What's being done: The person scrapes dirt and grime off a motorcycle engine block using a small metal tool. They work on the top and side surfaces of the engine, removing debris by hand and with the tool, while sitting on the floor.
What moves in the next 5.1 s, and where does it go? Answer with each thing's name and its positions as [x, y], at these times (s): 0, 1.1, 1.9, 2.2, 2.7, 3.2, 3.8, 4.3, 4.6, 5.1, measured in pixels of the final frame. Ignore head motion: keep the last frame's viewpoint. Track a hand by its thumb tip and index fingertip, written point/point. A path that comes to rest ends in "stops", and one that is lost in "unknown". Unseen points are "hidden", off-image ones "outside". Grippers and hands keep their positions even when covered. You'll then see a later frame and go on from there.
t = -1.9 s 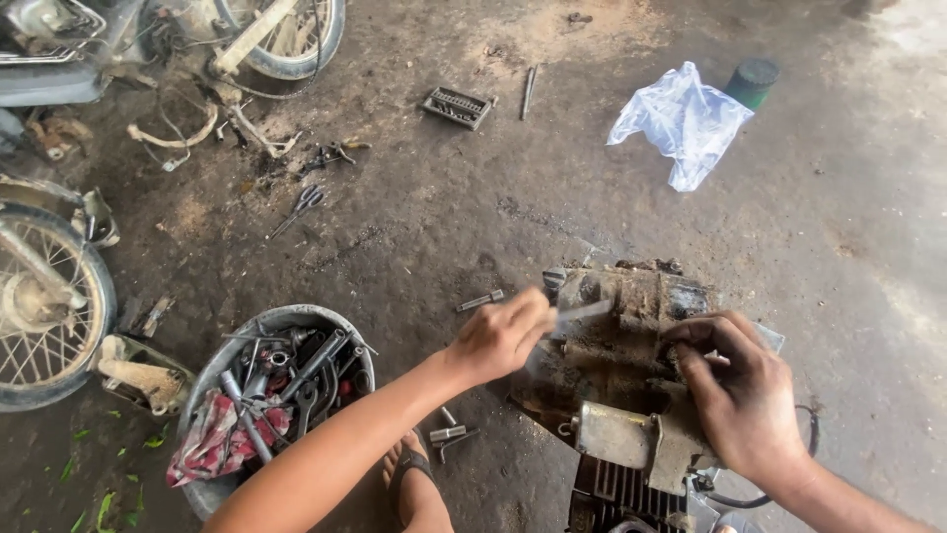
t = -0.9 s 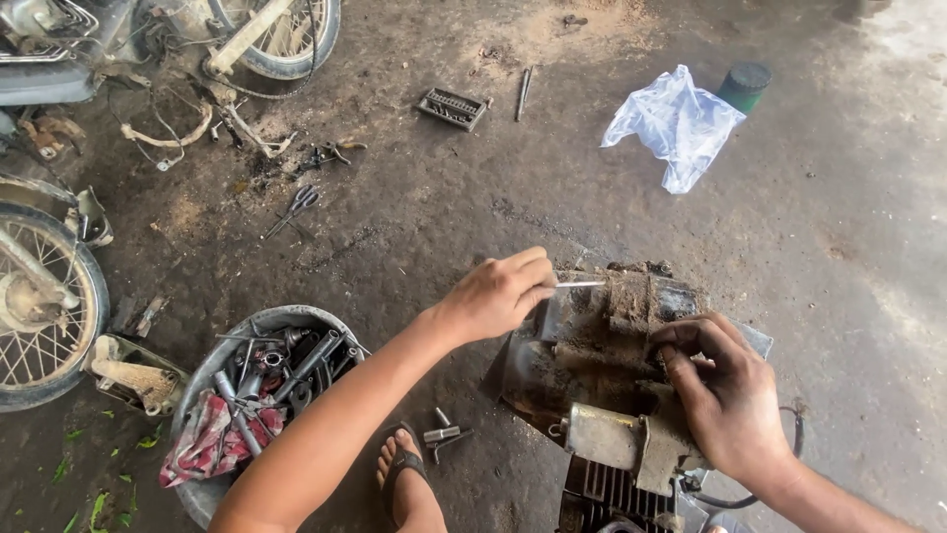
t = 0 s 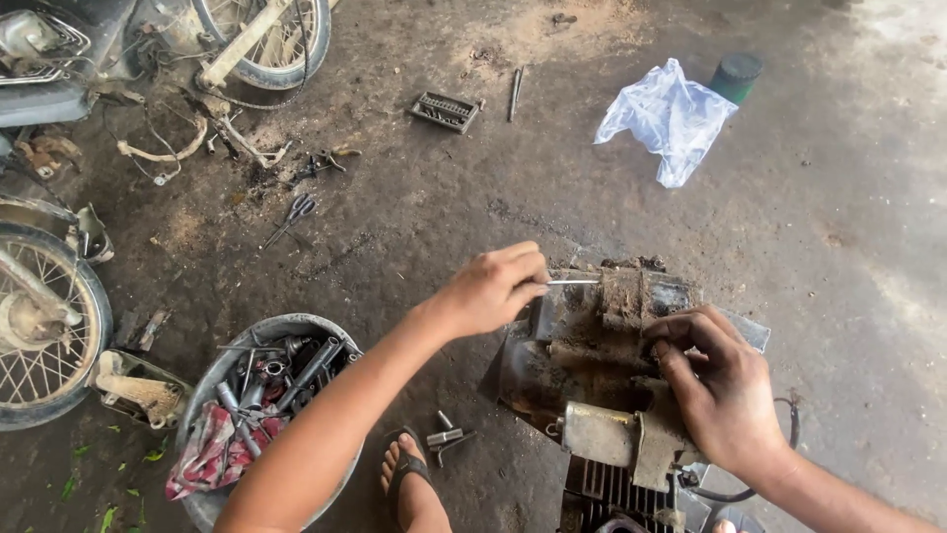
small metal scraping tool: [565, 281] [578, 283] [550, 322] [554, 316] [557, 309] [549, 307] [542, 310] [560, 277] [552, 305] [559, 329]
left hand: [542, 279]/[532, 285] [559, 285]/[552, 294] [529, 314]/[508, 326] [535, 308]/[514, 318] [535, 305]/[528, 309] [526, 309]/[516, 311] [519, 311]/[504, 322] [537, 282]/[532, 288] [532, 306]/[523, 309] [534, 330]/[532, 332]

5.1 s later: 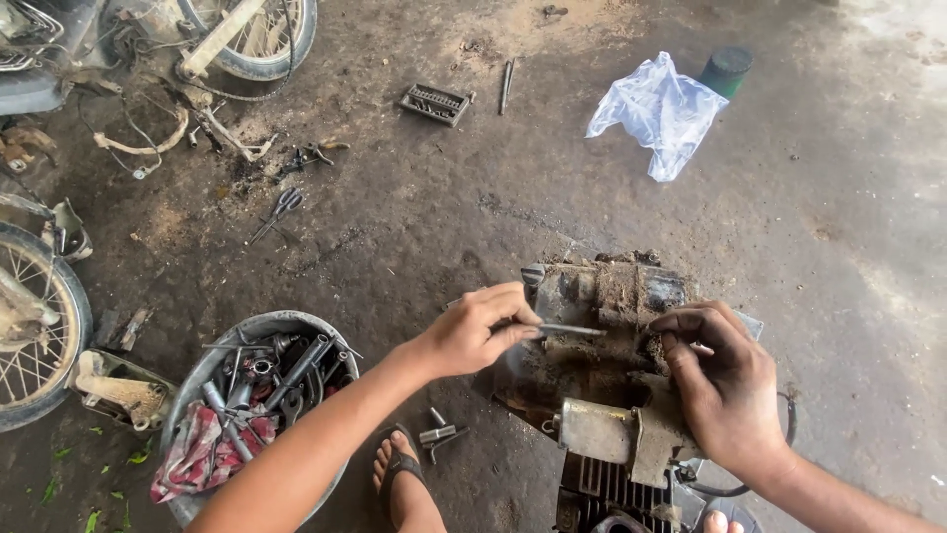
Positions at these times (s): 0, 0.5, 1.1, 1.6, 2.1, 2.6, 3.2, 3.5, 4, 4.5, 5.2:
small metal scraping tool: [559, 327] [575, 361] [532, 325] [678, 280] [632, 326] [638, 321] [656, 364] [672, 369] [672, 366] [677, 346] [676, 351]
left hand: [534, 329]/[532, 330] [555, 351]/[525, 361] [508, 311]/[496, 325] [642, 372]/[652, 334] [606, 476]/[621, 459] [610, 432]/[608, 435] [572, 396]/[579, 372] [567, 400]/[578, 368] [560, 402]/[576, 366] [563, 403]/[580, 371] [566, 405]/[583, 378]
right hand: [669, 341]/[657, 333] [666, 346]/[655, 340] [671, 349]/[661, 327] [669, 304]/[640, 325] [698, 349]/[654, 316] [666, 354]/[684, 358] [687, 385]/[682, 370] [709, 392]/[699, 377] [704, 401]/[689, 374] [712, 371]/[720, 372] [716, 372]/[728, 383]

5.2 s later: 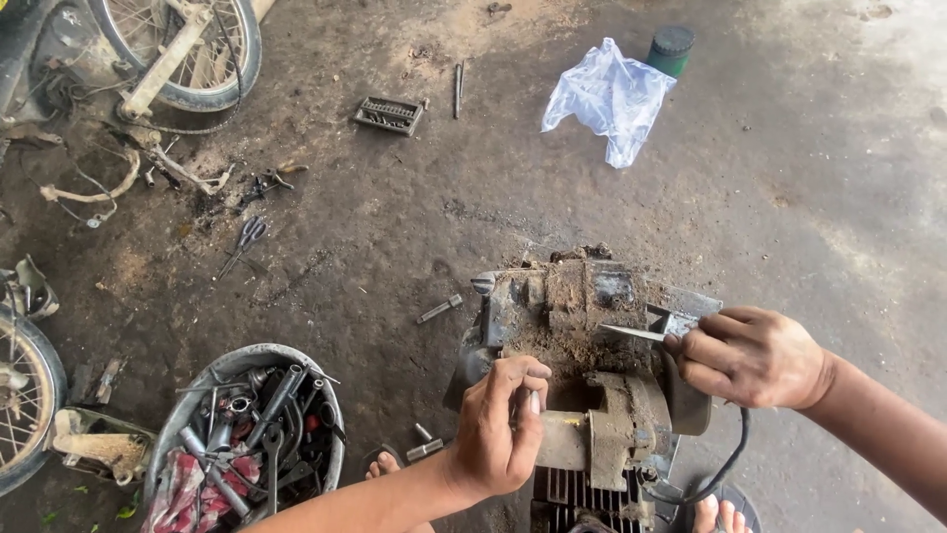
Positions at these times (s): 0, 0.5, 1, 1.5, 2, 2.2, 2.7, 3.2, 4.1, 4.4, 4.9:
small metal scraping tool: [642, 335] [642, 345] [636, 344] [624, 348] [621, 347] [622, 351] [629, 338] [601, 338] [594, 347] [597, 350] [605, 331]
right hand: [681, 351]/[693, 360] [682, 357]/[687, 363] [674, 366]/[676, 355] [661, 364]/[648, 356] [657, 364]/[666, 367] [669, 372]/[654, 367] [673, 348]/[657, 344] [643, 359]/[633, 345] [631, 371]/[613, 357] [631, 369]/[615, 361] [632, 346]/[639, 342]

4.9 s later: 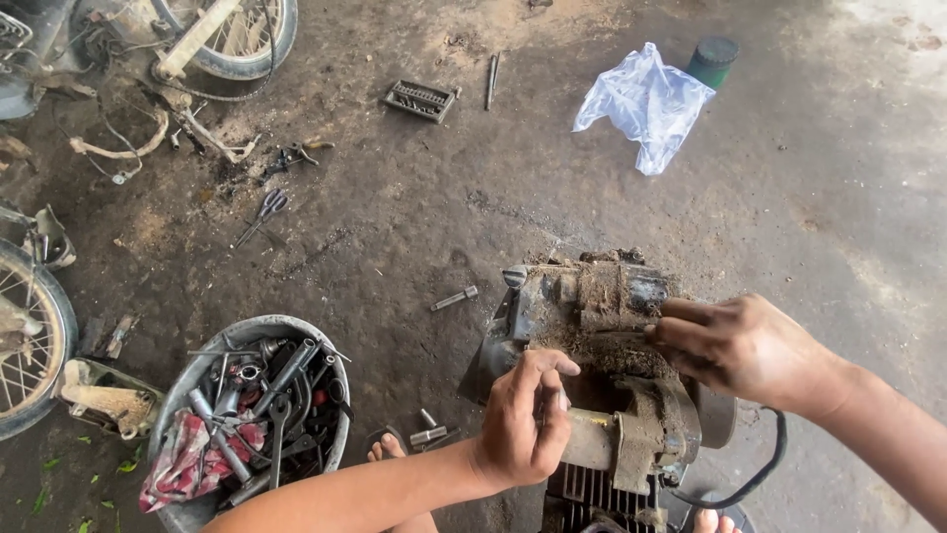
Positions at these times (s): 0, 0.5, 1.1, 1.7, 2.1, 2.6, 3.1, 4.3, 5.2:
small metal scraping tool: [633, 332] [635, 353] [651, 319] [628, 298] [636, 300] [656, 289] [644, 281] [666, 308] [657, 308]
right hand: [660, 349]/[668, 345] [664, 368]/[645, 354] [680, 332]/[670, 320] [663, 315]/[635, 300] [658, 330]/[645, 309] [676, 311]/[690, 310] [661, 299]/[678, 303] [694, 318]/[691, 318] [680, 323]/[681, 311]

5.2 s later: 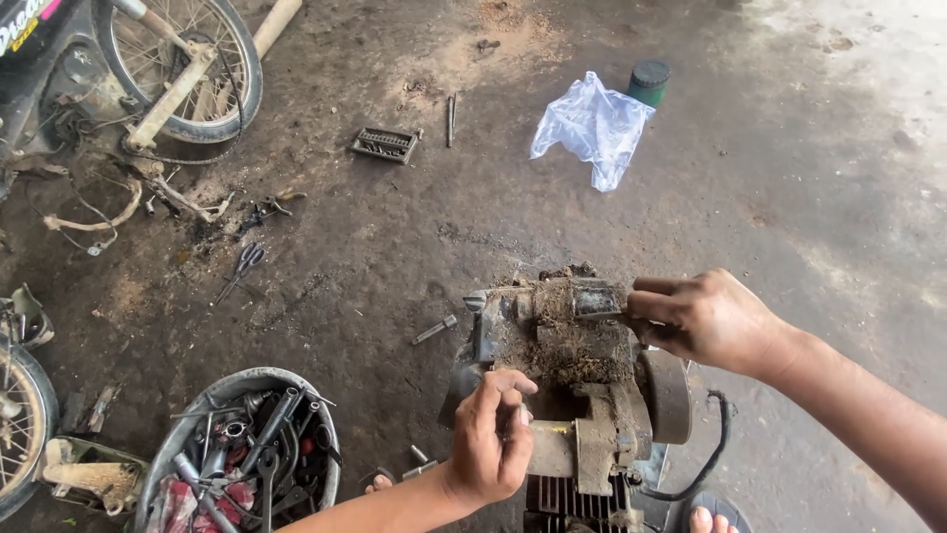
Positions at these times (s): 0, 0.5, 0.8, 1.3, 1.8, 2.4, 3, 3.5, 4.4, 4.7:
small metal scraping tool: [610, 312] [612, 305] [631, 307] [629, 330] [602, 332] [605, 340] [624, 304] [622, 298] [653, 341] [598, 354]
left hand: [520, 414]/[534, 388] [522, 422]/[535, 396] [524, 420]/[538, 394] [523, 422]/[538, 401] [523, 423]/[539, 396] [524, 424]/[534, 401] [524, 426]/[536, 403] [529, 428]/[533, 414] [521, 423]/[534, 396] [521, 403]/[532, 386]
right hand: [631, 324]/[632, 313] [638, 308]/[627, 297] [662, 315]/[639, 301] [657, 344]/[637, 329] [642, 349]/[619, 326] [632, 388]/[629, 342] [654, 320]/[635, 297] [660, 318]/[636, 291] [697, 363]/[673, 341] [635, 371]/[617, 343]

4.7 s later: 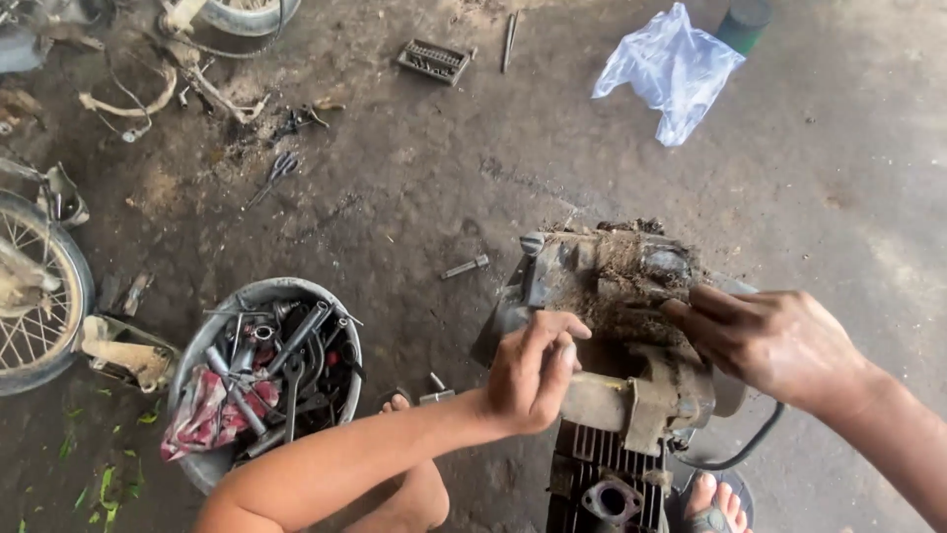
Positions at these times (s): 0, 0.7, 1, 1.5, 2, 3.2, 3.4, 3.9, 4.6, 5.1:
small metal scraping tool: [651, 311] [654, 394] [668, 444] [693, 531] outside outside outside [770, 511] [715, 454] [702, 457]
dirty motorcycle engine: [611, 363] [611, 363] [611, 363] [611, 362] [650, 375] [718, 348] [730, 339] [763, 357] [755, 347] [755, 347]
left hand: [568, 347]/[583, 332] [559, 215]/[555, 192] [578, 209]/[581, 211] [564, 216]/[553, 244] [530, 274]/[521, 313] [640, 280]/[582, 214] [667, 295]/[620, 225] [669, 299]/[644, 239] [671, 292]/[639, 230] [666, 290]/[639, 231]
right hand: [688, 333]/[674, 301] [672, 444]/[656, 390] outside/[541, 507] outside/[563, 527] outside outside outside [797, 511]/[766, 475] [686, 495]/[731, 453] [668, 501]/[719, 456]

